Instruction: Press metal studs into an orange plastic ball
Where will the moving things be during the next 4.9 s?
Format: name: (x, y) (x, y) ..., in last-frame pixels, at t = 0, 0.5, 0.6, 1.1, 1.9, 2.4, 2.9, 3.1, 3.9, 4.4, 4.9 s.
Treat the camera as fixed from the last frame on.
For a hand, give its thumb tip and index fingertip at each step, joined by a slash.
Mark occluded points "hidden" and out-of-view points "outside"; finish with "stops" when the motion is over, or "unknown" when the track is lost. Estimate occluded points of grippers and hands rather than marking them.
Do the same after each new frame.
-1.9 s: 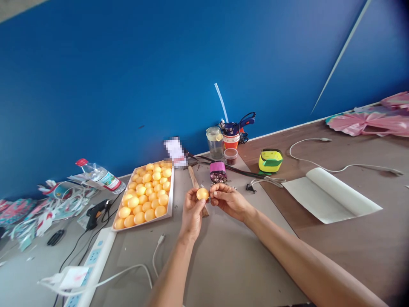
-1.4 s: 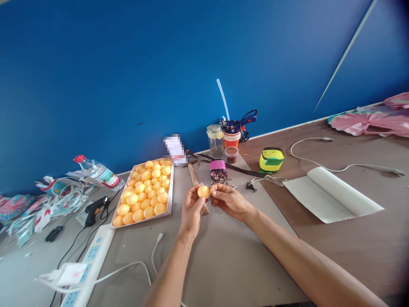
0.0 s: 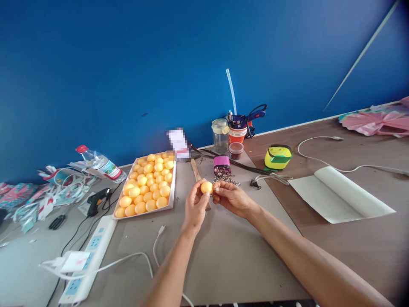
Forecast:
left hand: (209, 191)/(205, 181) (211, 192)/(206, 181) (211, 192)/(205, 181) (211, 193)/(205, 181) (209, 194)/(205, 182) (211, 195)/(207, 182) (201, 187)/(201, 179) (197, 185)/(199, 180) (200, 189)/(200, 179) (206, 191)/(207, 182) (205, 191)/(207, 183)
right hand: (215, 189)/(216, 190) (215, 190)/(216, 191) (215, 189)/(217, 191) (214, 190)/(217, 191) (213, 191)/(216, 192) (214, 191)/(217, 192) (228, 178)/(226, 179) (226, 182)/(222, 182) (225, 188)/(221, 189) stops

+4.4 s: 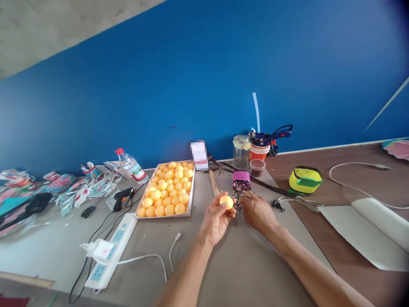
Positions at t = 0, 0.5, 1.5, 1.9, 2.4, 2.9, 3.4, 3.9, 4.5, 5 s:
left hand: (227, 203)/(228, 194) (226, 203)/(227, 195) (222, 200)/(223, 193) (223, 201)/(224, 194) (224, 202)/(223, 194) (217, 201)/(219, 193) (219, 199)/(221, 191) (219, 198)/(219, 192) (221, 201)/(221, 194) (223, 203)/(222, 195)
right hand: (245, 203)/(243, 206) (244, 204)/(240, 205) (244, 202)/(241, 204) (243, 203)/(240, 203) (237, 202)/(234, 199) (230, 203)/(233, 202) (234, 201)/(235, 201) (234, 200)/(234, 203) (233, 206)/(234, 207) (234, 206)/(235, 206)

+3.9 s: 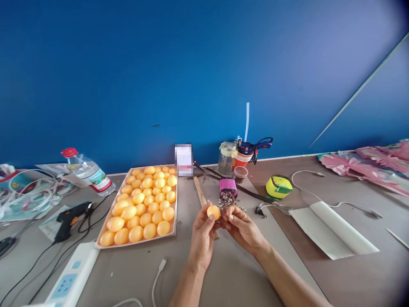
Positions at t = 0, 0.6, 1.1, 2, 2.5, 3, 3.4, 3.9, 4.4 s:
left hand: (214, 214)/(211, 205) (218, 218)/(215, 208) (220, 221)/(215, 210) (215, 216)/(213, 208) (215, 215)/(214, 208) (223, 221)/(216, 208) stops
right hand: (230, 216)/(230, 218) (232, 224)/(231, 224) (233, 224)/(232, 223) (229, 216)/(229, 217) (234, 216)/(235, 220) (227, 219)/(227, 219) stops

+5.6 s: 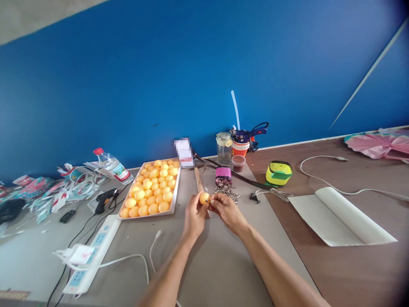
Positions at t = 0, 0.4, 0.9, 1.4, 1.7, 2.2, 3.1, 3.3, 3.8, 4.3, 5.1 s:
small metal stud: hidden hidden hidden hidden hidden hidden hidden hidden (216, 192) (212, 196) (211, 199)
left hand: (208, 202)/(204, 192) (208, 203)/(204, 192) (206, 203)/(203, 193) (206, 206)/(204, 194) (206, 201)/(202, 193) (198, 195)/(199, 191) (201, 197)/(201, 190) (202, 198)/(201, 190) (203, 198)/(201, 191) stops
right hand: (209, 200)/(211, 202) (208, 200)/(211, 203) (208, 201)/(211, 203) (209, 202)/(212, 203) (210, 198)/(213, 201) (227, 199)/(221, 193) (221, 196)/(219, 196) (222, 194)/(220, 197) (219, 195)/(215, 193) (215, 196)/(217, 198) (211, 200)/(213, 201)

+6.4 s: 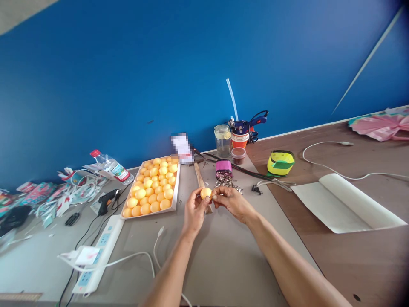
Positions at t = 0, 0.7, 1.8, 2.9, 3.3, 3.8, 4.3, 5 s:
left hand: (209, 197)/(204, 189) (211, 198)/(205, 190) (201, 191)/(202, 188) (205, 194)/(205, 188) (207, 195)/(205, 188) stops
right hand: (212, 197)/(213, 199) (210, 195)/(217, 193) (223, 191)/(220, 193) (211, 194)/(213, 196) (210, 194)/(212, 197) (210, 194)/(213, 197) (210, 193)/(215, 195) (225, 193)/(222, 196)

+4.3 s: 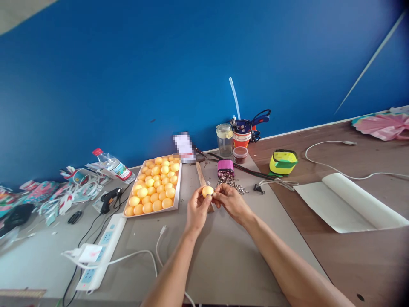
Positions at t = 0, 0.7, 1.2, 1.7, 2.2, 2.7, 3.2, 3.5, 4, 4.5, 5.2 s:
left hand: (211, 196)/(206, 187) (211, 194)/(204, 185) (209, 194)/(204, 185) (203, 192)/(203, 185) (204, 193)/(205, 186) (208, 195)/(206, 186) (209, 196)/(208, 185) (211, 197)/(207, 186) (213, 198)/(209, 187) (202, 191)/(202, 184) (201, 191)/(203, 185)
right hand: (212, 192)/(217, 195) (227, 192)/(223, 195) (222, 194)/(219, 196) (224, 191)/(221, 192) (214, 192)/(215, 191) (213, 193)/(215, 195) (212, 194)/(214, 197) (213, 195)/(215, 198) (213, 195)/(217, 194) (225, 194)/(220, 191) (225, 191)/(222, 192)

